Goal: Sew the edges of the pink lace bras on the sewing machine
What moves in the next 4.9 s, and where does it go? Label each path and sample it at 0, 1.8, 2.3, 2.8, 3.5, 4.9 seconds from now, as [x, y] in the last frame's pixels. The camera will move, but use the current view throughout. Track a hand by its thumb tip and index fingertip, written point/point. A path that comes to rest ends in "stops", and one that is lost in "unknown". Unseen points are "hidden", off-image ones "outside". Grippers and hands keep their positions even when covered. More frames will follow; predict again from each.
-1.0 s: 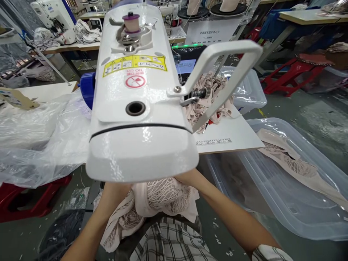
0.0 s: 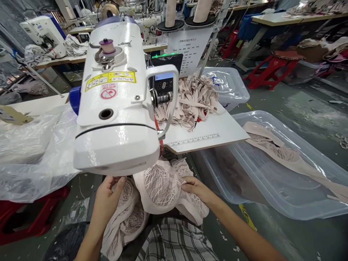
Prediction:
pink lace bra: [162, 187] [149, 184] [154, 183] [160, 182] [153, 201] [156, 186]
left hand: [124, 177]/[123, 175] [130, 169]/[122, 177] [128, 169]/[124, 174] unknown

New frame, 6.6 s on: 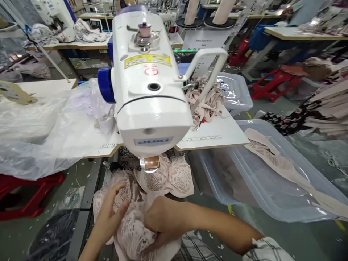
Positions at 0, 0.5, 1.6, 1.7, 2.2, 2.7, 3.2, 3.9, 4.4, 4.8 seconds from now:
pink lace bra: [139, 228] [175, 198] [161, 169] [157, 168] [166, 171] [169, 163] [162, 165] [161, 164] [158, 169] [163, 172]
left hand: [131, 203]/[129, 206] [167, 194]/[154, 205] [137, 159]/[133, 167] [136, 159]/[132, 167] [136, 159]/[127, 171] [190, 227]/[196, 199] [146, 161]/[141, 168] [133, 153]/[129, 166] [134, 153]/[126, 162] unknown
right hand: [143, 254]/[159, 230] [174, 209]/[166, 174] [161, 168]/[154, 157] [163, 186]/[151, 170] [176, 181]/[172, 186] [185, 222]/[185, 229] [160, 163]/[165, 168] [159, 154]/[163, 155] [169, 169]/[159, 164] [180, 157]/[176, 158]

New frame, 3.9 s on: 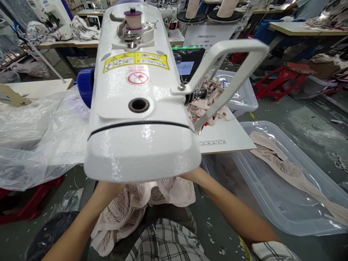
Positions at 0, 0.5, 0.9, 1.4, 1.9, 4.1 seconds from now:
pink lace bra: [155, 193] [152, 190] [159, 185] [152, 200] [153, 194] [163, 178]
pink lace bra: [117, 217] [117, 217] [117, 217] [117, 217] [117, 217] [124, 203]
right hand: [155, 167]/[160, 165] [168, 179]/[157, 173] [180, 166]/[175, 166] [158, 226]/[151, 227] [151, 169]/[163, 176] [159, 184]/[161, 169]

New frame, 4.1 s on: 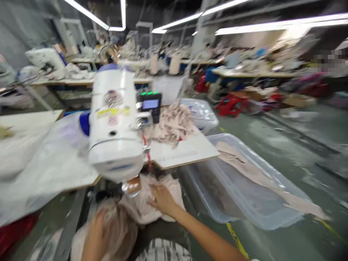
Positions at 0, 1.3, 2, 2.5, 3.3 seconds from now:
pink lace bra: [152, 197] [167, 185] stops
pink lace bra: [113, 228] [160, 220] [142, 200] [136, 203] [150, 197]
left hand: [111, 220]/[112, 210] [156, 220]/[143, 238] [122, 184]/[121, 190] [121, 187]/[118, 195] [119, 193]/[118, 190]
right hand: [148, 203]/[149, 187] [164, 234]/[153, 200] [137, 182]/[144, 186] [144, 211]/[137, 197] [168, 195]/[162, 202]

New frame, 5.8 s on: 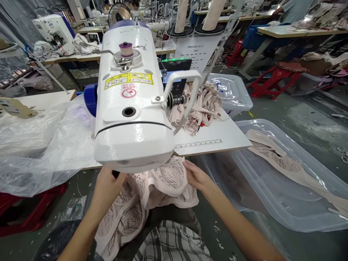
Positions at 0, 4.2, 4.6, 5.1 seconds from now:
pink lace bra: [162, 181] [181, 175] stops
pink lace bra: [124, 216] [160, 212] [158, 192] [155, 191]
left hand: [125, 167]/[124, 166] [165, 202]/[151, 214] [140, 170]/[139, 177] [135, 172]/[133, 175]
right hand: [183, 163]/[179, 162] [166, 210]/[170, 205] [155, 169]/[162, 176] [155, 171]/[155, 166]

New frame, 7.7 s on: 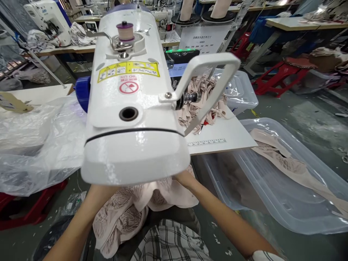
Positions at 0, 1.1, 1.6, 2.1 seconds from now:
pink lace bra: [158, 194] [150, 198] [156, 198] [155, 195]
left hand: [119, 165]/[120, 174] [172, 240]/[167, 208] [136, 171]/[134, 173] [129, 172]/[128, 168]
right hand: [163, 169]/[160, 155] [170, 231]/[168, 231] [151, 170]/[164, 176] [157, 170]/[167, 176]

